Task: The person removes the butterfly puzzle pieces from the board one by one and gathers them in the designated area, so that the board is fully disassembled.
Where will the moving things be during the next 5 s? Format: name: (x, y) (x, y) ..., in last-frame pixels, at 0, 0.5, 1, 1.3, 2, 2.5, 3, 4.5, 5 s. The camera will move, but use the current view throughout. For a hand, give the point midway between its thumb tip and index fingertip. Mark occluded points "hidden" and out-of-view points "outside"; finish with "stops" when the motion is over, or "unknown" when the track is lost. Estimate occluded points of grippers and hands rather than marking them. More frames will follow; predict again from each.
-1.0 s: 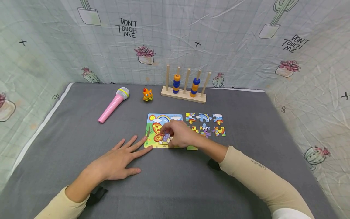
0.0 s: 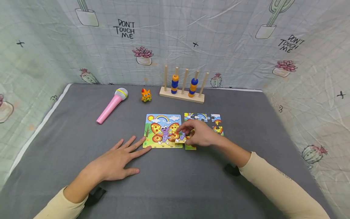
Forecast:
puzzle piece with purple butterfly body: (180, 138) (194, 139) (202, 142) (205, 144) (206, 145) (206, 145) (206, 145) (204, 148) (204, 148)
right hand: (180, 139) (193, 138) (202, 141) (204, 144) (206, 145) (206, 145) (206, 145) (177, 138) (171, 138)

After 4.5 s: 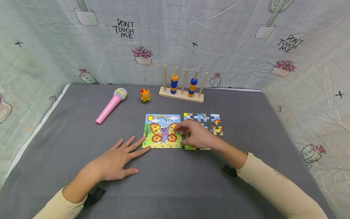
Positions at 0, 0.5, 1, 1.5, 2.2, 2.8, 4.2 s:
corner puzzle piece with orange wing and grass: (176, 142) (176, 142) (174, 142) (174, 141) (174, 141) (173, 140) (203, 139)
right hand: (176, 138) (170, 138) (171, 140) (172, 139) (171, 139) (172, 140) (202, 139)

